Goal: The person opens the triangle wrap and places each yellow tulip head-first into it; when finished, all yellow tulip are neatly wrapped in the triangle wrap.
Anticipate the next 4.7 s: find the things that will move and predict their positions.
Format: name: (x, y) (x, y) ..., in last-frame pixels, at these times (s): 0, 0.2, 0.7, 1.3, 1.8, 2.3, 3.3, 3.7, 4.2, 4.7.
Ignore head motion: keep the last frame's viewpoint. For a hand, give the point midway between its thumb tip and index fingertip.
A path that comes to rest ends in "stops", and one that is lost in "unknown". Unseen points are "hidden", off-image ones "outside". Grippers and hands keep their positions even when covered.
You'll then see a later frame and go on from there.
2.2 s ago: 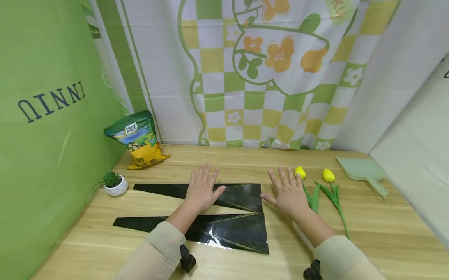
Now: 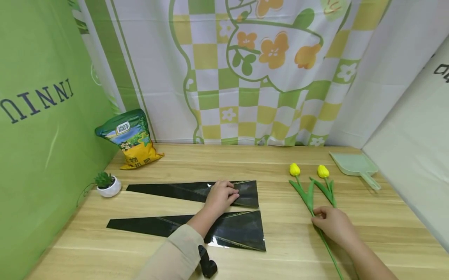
yellow tulip with green stem: (311, 209) (310, 209) (298, 192) (295, 181) (313, 178) (309, 178) (310, 179) (293, 181) (276, 183) (268, 183)
right hand: (314, 214) (314, 212) (300, 194) (296, 181) (308, 178) (304, 177) (303, 177) (290, 180) (272, 183) (264, 184)

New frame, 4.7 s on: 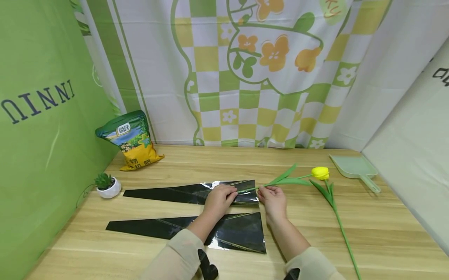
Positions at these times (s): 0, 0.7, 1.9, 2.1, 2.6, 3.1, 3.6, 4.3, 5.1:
yellow tulip with green stem: (270, 184) (265, 185) (264, 186) (264, 187) (264, 187) (263, 187) (258, 188) (244, 189) (238, 190)
right hand: (264, 186) (258, 188) (263, 189) (270, 188) (295, 183) (296, 182) (288, 182) (275, 183) (268, 183)

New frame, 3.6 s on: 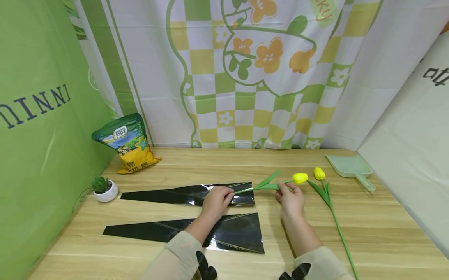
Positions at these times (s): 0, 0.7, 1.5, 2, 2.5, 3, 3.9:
yellow tulip with green stem: (255, 188) (241, 190) (235, 191) (235, 191) (234, 191) (235, 192) (223, 194)
right hand: (285, 182) (272, 183) (265, 184) (273, 181) (278, 181) (283, 180) (271, 186)

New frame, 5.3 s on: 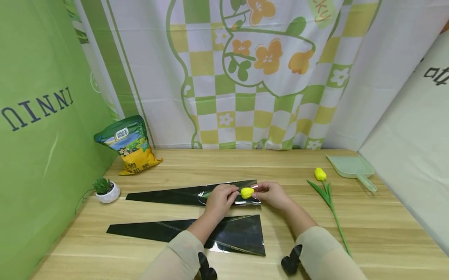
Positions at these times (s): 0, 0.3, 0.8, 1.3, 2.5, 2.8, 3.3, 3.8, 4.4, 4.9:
yellow tulip with green stem: (332, 208) (332, 208) (332, 208) (332, 208) (332, 208) (333, 209) (333, 209) (323, 199) (324, 188) (321, 193)
left hand: (242, 190) (242, 189) (242, 190) (242, 189) (253, 227) (253, 227) (253, 226) (253, 223) stops
right hand: (254, 192) (253, 191) (252, 190) (265, 187) (338, 215) (337, 216) (336, 217) (326, 206) (314, 196) (306, 199)

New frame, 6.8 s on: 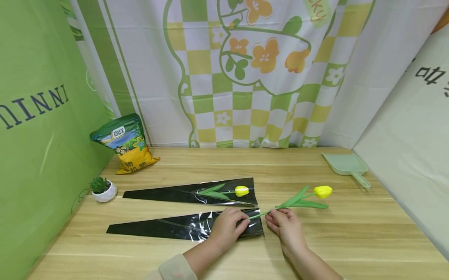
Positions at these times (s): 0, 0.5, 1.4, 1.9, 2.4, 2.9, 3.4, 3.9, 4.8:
yellow tulip with green stem: (279, 207) (280, 207) (281, 207) (280, 210) (265, 216) (253, 219) (246, 221) (243, 222) (225, 225)
right hand: (275, 208) (299, 197) (324, 188) (322, 191) (309, 199) (298, 203) (291, 208) (288, 213) (270, 218)

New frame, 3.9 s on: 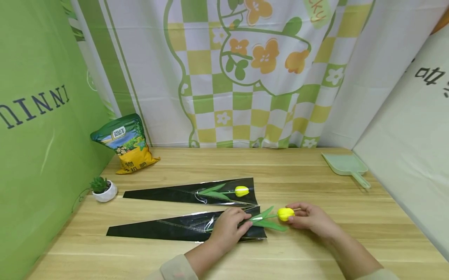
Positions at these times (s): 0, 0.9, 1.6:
yellow tulip with green stem: (243, 222) (225, 225) (213, 226)
right hand: (288, 213) (270, 218) (261, 219)

